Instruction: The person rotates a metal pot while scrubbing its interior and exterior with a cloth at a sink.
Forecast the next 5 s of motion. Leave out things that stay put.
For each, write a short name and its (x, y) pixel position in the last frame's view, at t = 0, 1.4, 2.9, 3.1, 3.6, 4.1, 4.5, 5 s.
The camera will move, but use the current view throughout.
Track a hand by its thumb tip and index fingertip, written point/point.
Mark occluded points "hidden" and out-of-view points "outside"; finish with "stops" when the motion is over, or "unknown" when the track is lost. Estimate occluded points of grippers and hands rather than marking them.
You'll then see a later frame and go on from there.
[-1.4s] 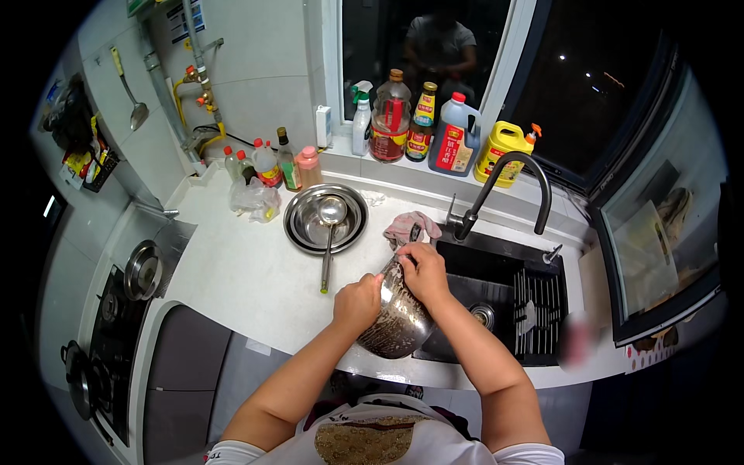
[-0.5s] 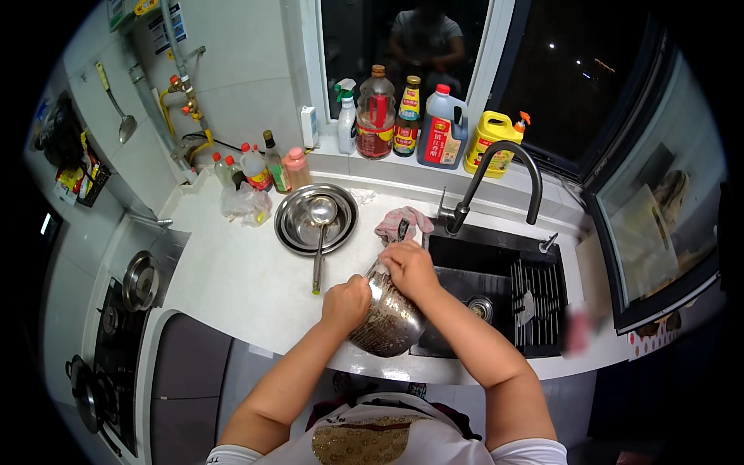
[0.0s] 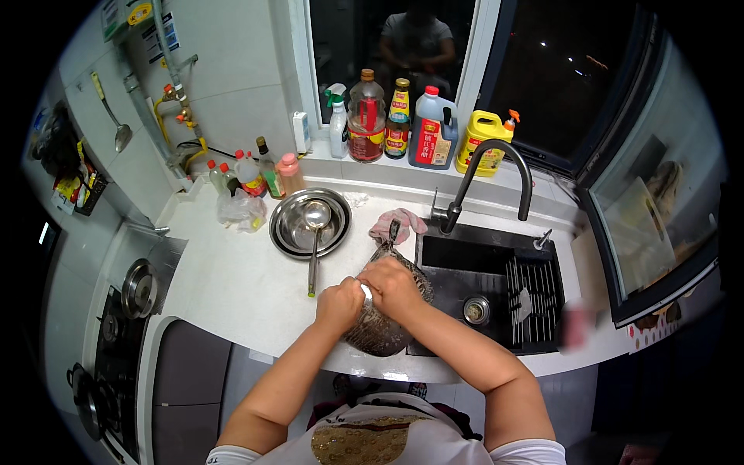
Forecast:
small steel wool scrubber: (366, 286) hidden (380, 300) (379, 301) (377, 304) (375, 295) (374, 288) (373, 279)
left hand: (358, 284)/(352, 292) (365, 266)/(360, 275) (368, 274)/(355, 290) (370, 273)/(356, 288) (370, 275)/(353, 289) (377, 304)/(356, 291) (382, 305)/(356, 295) (375, 303)/(353, 294)
right hand: (369, 280)/(363, 277) (393, 298)/(378, 286) (388, 322)/(374, 307) (403, 294)/(393, 277) (384, 325)/(371, 313) (389, 285)/(375, 272) (394, 270)/(384, 255) (380, 304)/(368, 288)

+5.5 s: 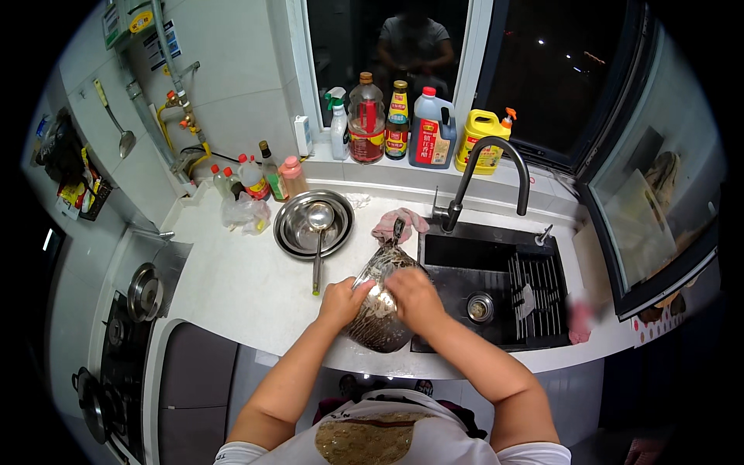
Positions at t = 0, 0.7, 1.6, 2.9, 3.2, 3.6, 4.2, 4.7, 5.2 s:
small steel wool scrubber: hidden hidden (391, 262) (406, 259) (406, 262) hidden hidden hidden (389, 309)
left hand: (372, 284)/(354, 291) (372, 259)/(364, 265) (376, 253)/(365, 267) stops
right hand: (397, 296)/(388, 282) (399, 297)/(387, 285) (400, 278)/(391, 269) (405, 261)/(403, 258) (404, 262)/(402, 259) (404, 275)/(401, 274) (416, 287)/(409, 284) (410, 289)/(404, 285) (391, 326)/(384, 321)

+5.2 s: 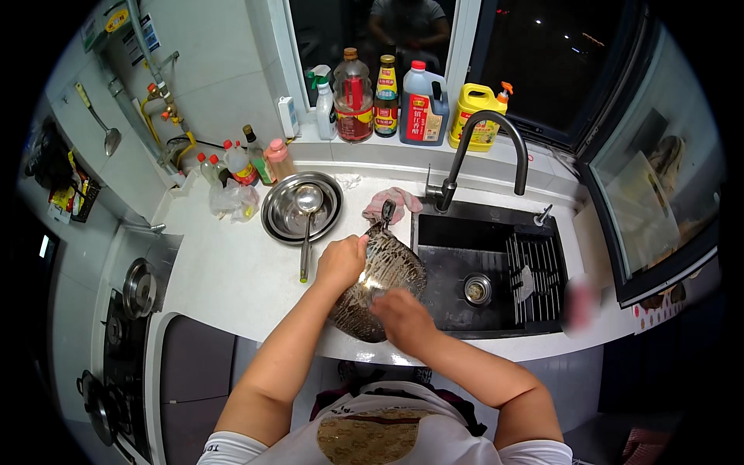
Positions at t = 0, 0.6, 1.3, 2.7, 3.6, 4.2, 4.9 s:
stainless steel pot with black handles: (377, 284) (377, 285) (382, 269) (382, 259) stops
small steel wool scrubber: (379, 296) (387, 323) (399, 317) hidden hidden hidden hidden
left hand: (366, 236)/(355, 251) (366, 235)/(355, 252) (362, 216)/(354, 226) (356, 241)/(354, 254) (355, 248)/(353, 265) stops
right hand: (381, 315)/(374, 309) (395, 339)/(383, 326) (404, 329)/(398, 320) (383, 258)/(375, 245) (383, 250)/(380, 243) (375, 287)/(366, 281) (386, 238)/(381, 233)

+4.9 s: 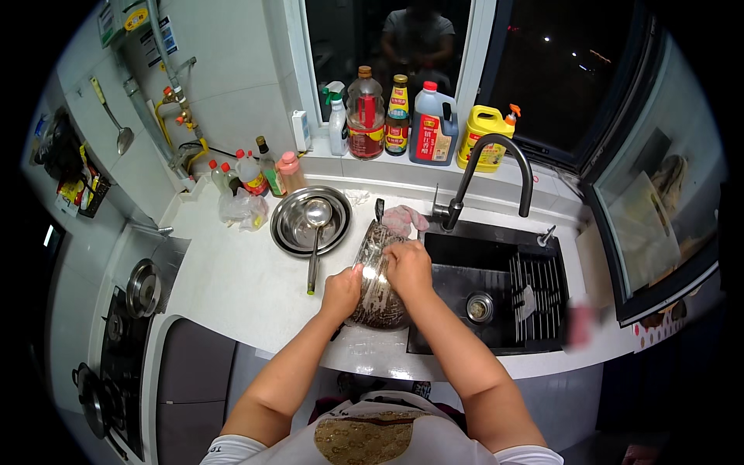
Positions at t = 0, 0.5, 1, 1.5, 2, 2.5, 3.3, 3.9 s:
left hand: (360, 266)/(355, 280) (358, 269)/(355, 283) (358, 269)/(355, 285) (357, 269)/(354, 285) (355, 272)/(353, 285) (378, 249)/(370, 230) (371, 261)/(372, 247) (369, 264)/(372, 250)
right hand: (392, 256)/(387, 250) (395, 258)/(388, 253) (395, 255)/(389, 244) (398, 254)/(390, 246) (417, 260)/(411, 254) (396, 304)/(389, 295) (411, 268)/(408, 263) (400, 279)/(395, 275)

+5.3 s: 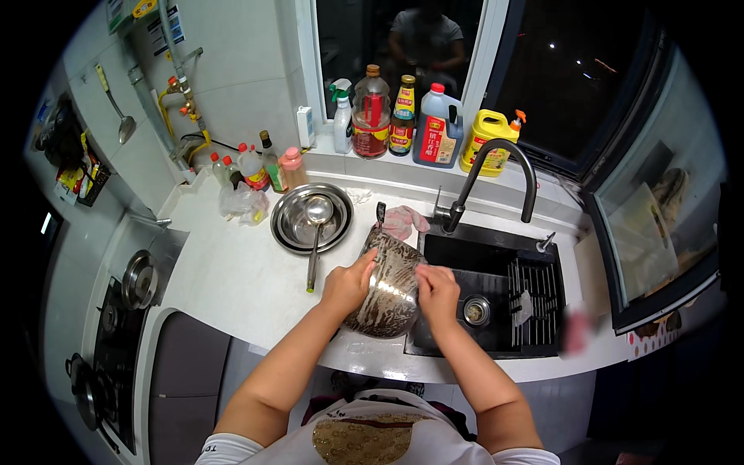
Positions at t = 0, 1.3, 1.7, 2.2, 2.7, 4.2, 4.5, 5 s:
small steel wool scrubber: hidden (374, 309) (380, 289) (381, 290) hidden hidden (381, 295) (378, 292)
right hand: (420, 278)/(415, 271) (375, 327)/(370, 316) (381, 308)/(377, 300) (384, 311)/(377, 301) (395, 290)/(385, 282) (387, 302)/(381, 296) (388, 312)/(377, 306) (388, 286)/(377, 278)

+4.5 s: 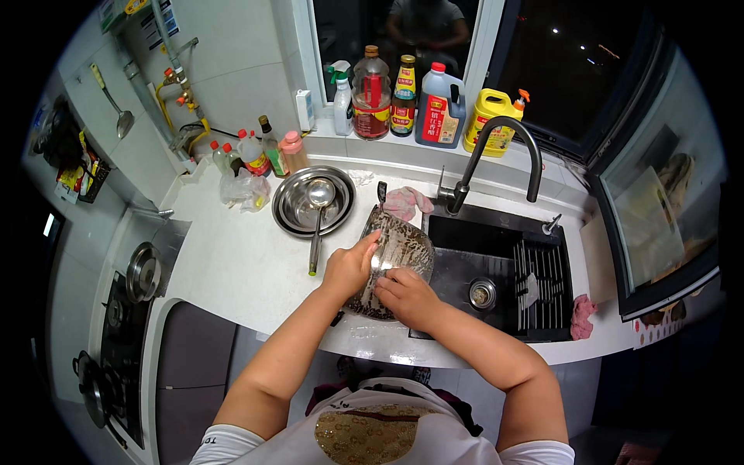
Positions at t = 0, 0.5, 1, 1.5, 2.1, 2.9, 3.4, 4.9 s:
small steel wool scrubber: (384, 277) (380, 273) (377, 270) (373, 267) (378, 248) (383, 224) hidden (369, 266)
left hand: (374, 246)/(378, 233) (373, 245)/(378, 231) (362, 249)/(357, 229) (361, 251)/(359, 236) (362, 252)/(359, 249) (362, 253)/(356, 256) (364, 254)/(358, 256) (358, 270)/(354, 278)
right hand: (391, 295)/(380, 289) (391, 268)/(379, 259) (390, 261)/(377, 253) (379, 282)/(366, 277) (385, 240)/(376, 237) (381, 224)/(378, 215) (379, 219)/(378, 214) (377, 280)/(367, 272)

